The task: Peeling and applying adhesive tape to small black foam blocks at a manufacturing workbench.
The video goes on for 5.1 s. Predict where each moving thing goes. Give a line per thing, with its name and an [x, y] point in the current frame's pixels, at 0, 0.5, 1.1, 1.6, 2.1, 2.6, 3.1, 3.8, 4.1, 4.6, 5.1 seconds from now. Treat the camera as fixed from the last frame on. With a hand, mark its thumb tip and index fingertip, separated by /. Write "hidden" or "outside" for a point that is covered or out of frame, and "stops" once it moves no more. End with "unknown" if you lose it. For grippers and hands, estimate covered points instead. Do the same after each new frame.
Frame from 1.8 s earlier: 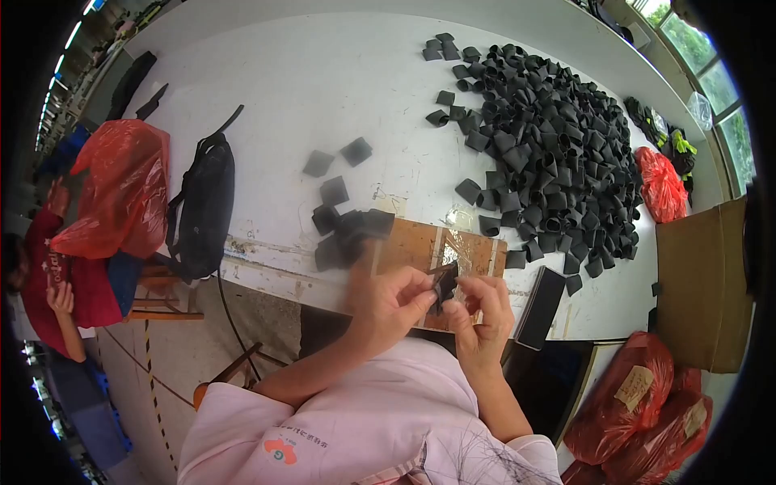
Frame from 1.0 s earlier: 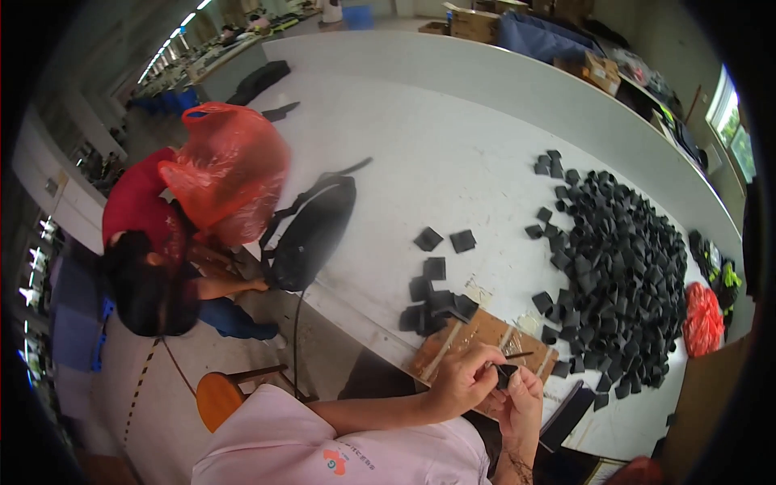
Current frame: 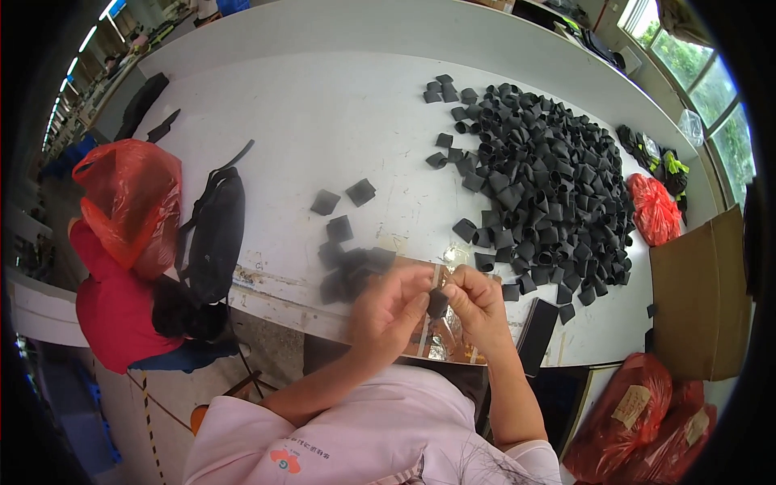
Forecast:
black foam sleeve: [438, 302] [426, 293] [441, 299] [570, 170] hidden hidden hidden hidden hidden hidden hidden
black foam sleeve: [325, 202] [325, 202] [325, 202] [325, 202] [325, 202] [365, 257] [428, 337] [424, 323] [426, 323] [433, 308] [444, 301]
left hand: [427, 296]/[428, 272] [397, 276]/[401, 275] [438, 300]/[438, 289] [327, 200]/[317, 195] [332, 216]/[322, 212] [357, 258]/[351, 257] [409, 330]/[417, 320] [414, 314]/[414, 313] [426, 329]/[425, 319] [422, 293]/[426, 280] [437, 301]/[445, 282]
right hand: [446, 290]/[446, 299] [434, 312]/[450, 295] [446, 307]/[450, 303] [546, 227]/[523, 227] [406, 340]/[409, 339] [404, 344]/[409, 339] [437, 319]/[429, 322] [429, 326]/[430, 314] [442, 322]/[439, 323] [447, 285]/[438, 298] [451, 286]/[450, 287]

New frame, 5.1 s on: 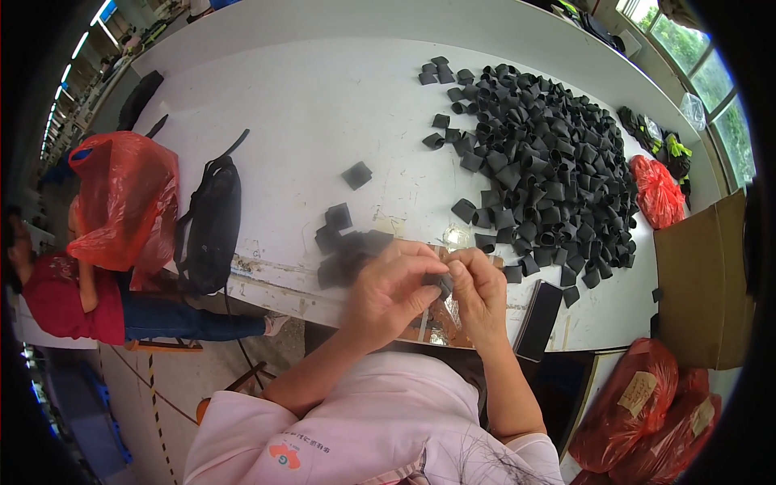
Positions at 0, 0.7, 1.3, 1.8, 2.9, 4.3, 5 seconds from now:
black foam sleeve: [441, 284] [435, 283] [422, 274] [431, 281] [437, 282] hidden hidden
black foam sleeve: [356, 176] [356, 176] [356, 176] [356, 176] [356, 176] [437, 326] [435, 308]
left hand: [433, 283]/[440, 263] [422, 279]/[430, 276] [389, 259]/[400, 260] [416, 279]/[416, 276] [429, 280]/[428, 274] [418, 313]/[422, 313] [428, 320]/[429, 314]
right hand: [448, 268]/[448, 270] [430, 296]/[435, 281] [440, 293]/[446, 276] [445, 294]/[441, 278] [437, 282]/[438, 277] [451, 306]/[447, 301] [435, 321]/[441, 312]

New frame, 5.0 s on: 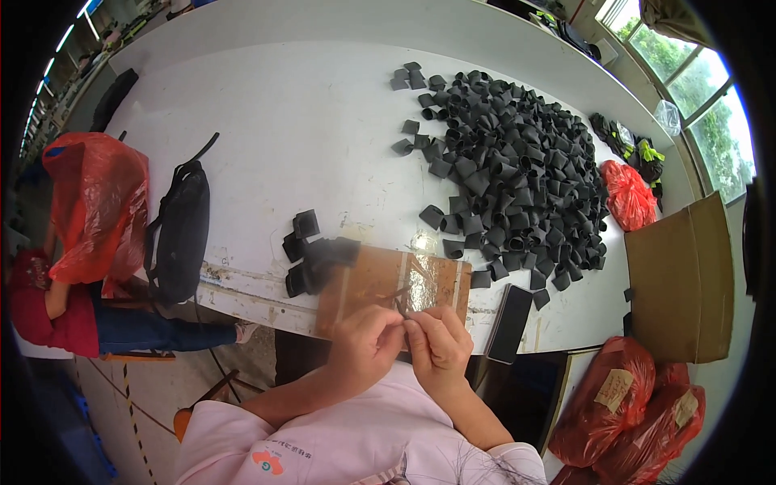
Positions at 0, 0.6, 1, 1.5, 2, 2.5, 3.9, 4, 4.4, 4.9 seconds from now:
black foam sleeve: [405, 315] [402, 322] [399, 300] [408, 297] [388, 287] [389, 289] hidden hidden hidden hidden
black foam sleeve: [306, 223] [306, 223] [306, 223] [306, 223] [306, 223] [306, 223] [380, 289] [391, 300] [417, 345] [414, 348]
left hand: [399, 327]/[399, 321] [387, 316]/[390, 307] [384, 288]/[393, 272] [409, 297]/[412, 286] [362, 274]/[363, 276] [364, 281]/[359, 283] [358, 290]/[357, 289] [373, 306]/[373, 303] [400, 312]/[410, 316] [398, 336]/[406, 331]
right hand: [406, 328]/[411, 319] [426, 315]/[413, 325] [414, 280]/[403, 292] [392, 316]/[412, 283] [405, 300]/[411, 276] [408, 306]/[410, 289] [385, 325]/[390, 309] [406, 319]/[404, 318] [448, 338]/[437, 340] [444, 339]/[434, 340]

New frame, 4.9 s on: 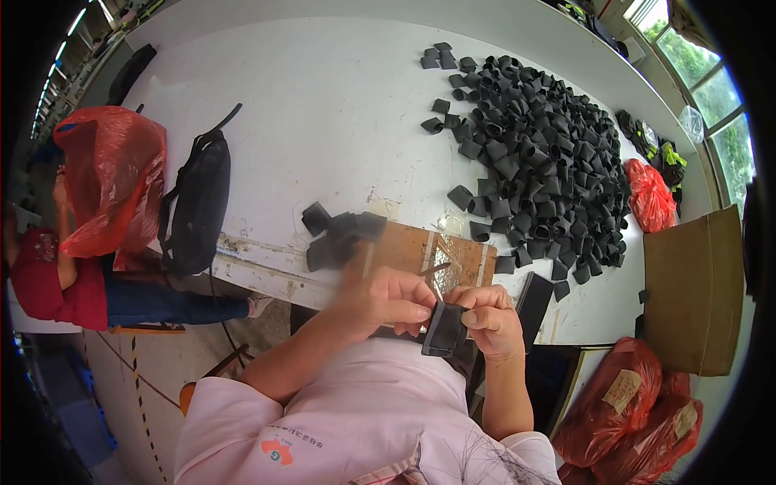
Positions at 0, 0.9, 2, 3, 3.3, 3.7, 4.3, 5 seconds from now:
black foam sleeve: [444, 330] [433, 288] [436, 285] [426, 263] [431, 268] [441, 268] [572, 124] hidden
black foam sleeve: [316, 219] [316, 219] [316, 219] [316, 219] [316, 219] [316, 219] [317, 211] [422, 311]
left hand: [425, 317]/[433, 313] [413, 295]/[411, 292] [412, 279]/[412, 265] [392, 254]/[395, 252] [422, 259]/[426, 244] [432, 270]/[433, 265] [318, 211]/[309, 208] [387, 288]/[406, 288]
right hand: [470, 323]/[459, 324] [436, 302]/[449, 290] [452, 268]/[445, 283] [437, 273]/[446, 266] [441, 278]/[444, 270] [440, 277]/[441, 267] [554, 194]/[527, 193] [439, 297]/[429, 295]

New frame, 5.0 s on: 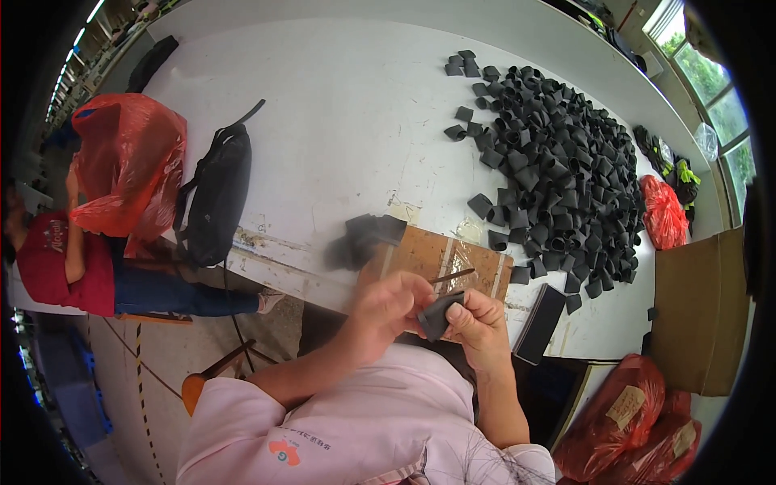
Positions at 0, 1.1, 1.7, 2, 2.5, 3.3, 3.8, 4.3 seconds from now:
black foam sleeve: [440, 315] [451, 301] [448, 300] [451, 302] [464, 279] [452, 267] [449, 264] hidden
left hand: [407, 291]/[426, 292] [441, 298]/[440, 300] [436, 307]/[440, 288] [430, 297]/[435, 279] [450, 260]/[453, 225] [434, 263]/[441, 256] [425, 255]/[427, 246] [388, 238]/[388, 234]
right hand: [457, 302]/[447, 300] [442, 313]/[450, 299] [457, 303]/[455, 300] [464, 297]/[456, 308] [477, 266]/[475, 264] [456, 277]/[467, 281] [463, 278]/[472, 269] [449, 298]/[448, 298]

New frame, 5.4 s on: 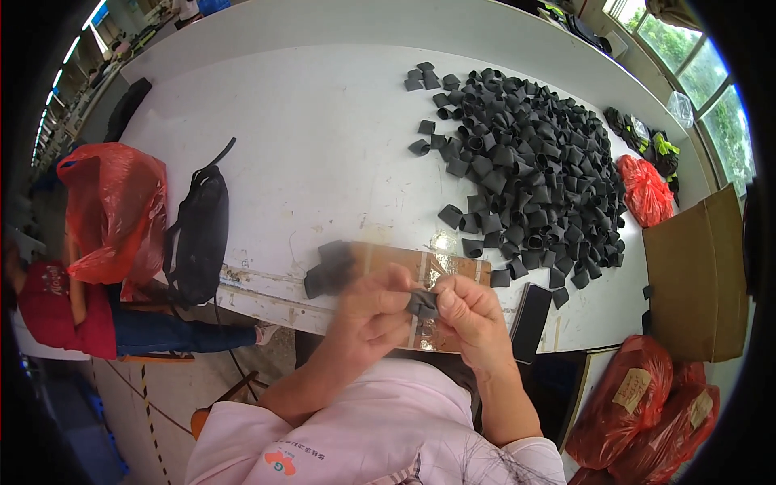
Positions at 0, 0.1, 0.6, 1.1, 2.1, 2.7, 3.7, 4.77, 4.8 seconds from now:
black foam sleeve: [422, 303] [420, 295] [429, 299] [413, 292] [538, 137] hidden hidden hidden hidden
black foam sleeve: [335, 255] [335, 255] [335, 255] [335, 255] [344, 250] [377, 284] [351, 261] [345, 268] [345, 268]
thin brown stick tool: [423, 291] [423, 291] [423, 291] [423, 291] [423, 291] [423, 291] [439, 295] [424, 288] [428, 286]
left hand: [400, 296]/[407, 284] [394, 292]/[404, 280] [423, 289]/[426, 286] [388, 285]/[389, 284] [348, 255]/[344, 238] [367, 310]/[372, 306] [339, 268]/[336, 268] [350, 289]/[353, 289] [352, 289]/[355, 290]
right hand: [443, 290]/[432, 303] [443, 280]/[433, 290] [423, 310]/[440, 278] [430, 299]/[432, 288] [528, 208]/[511, 206] [398, 300]/[383, 310] [371, 270]/[381, 257] [362, 299]/[364, 291] [362, 301]/[365, 291]

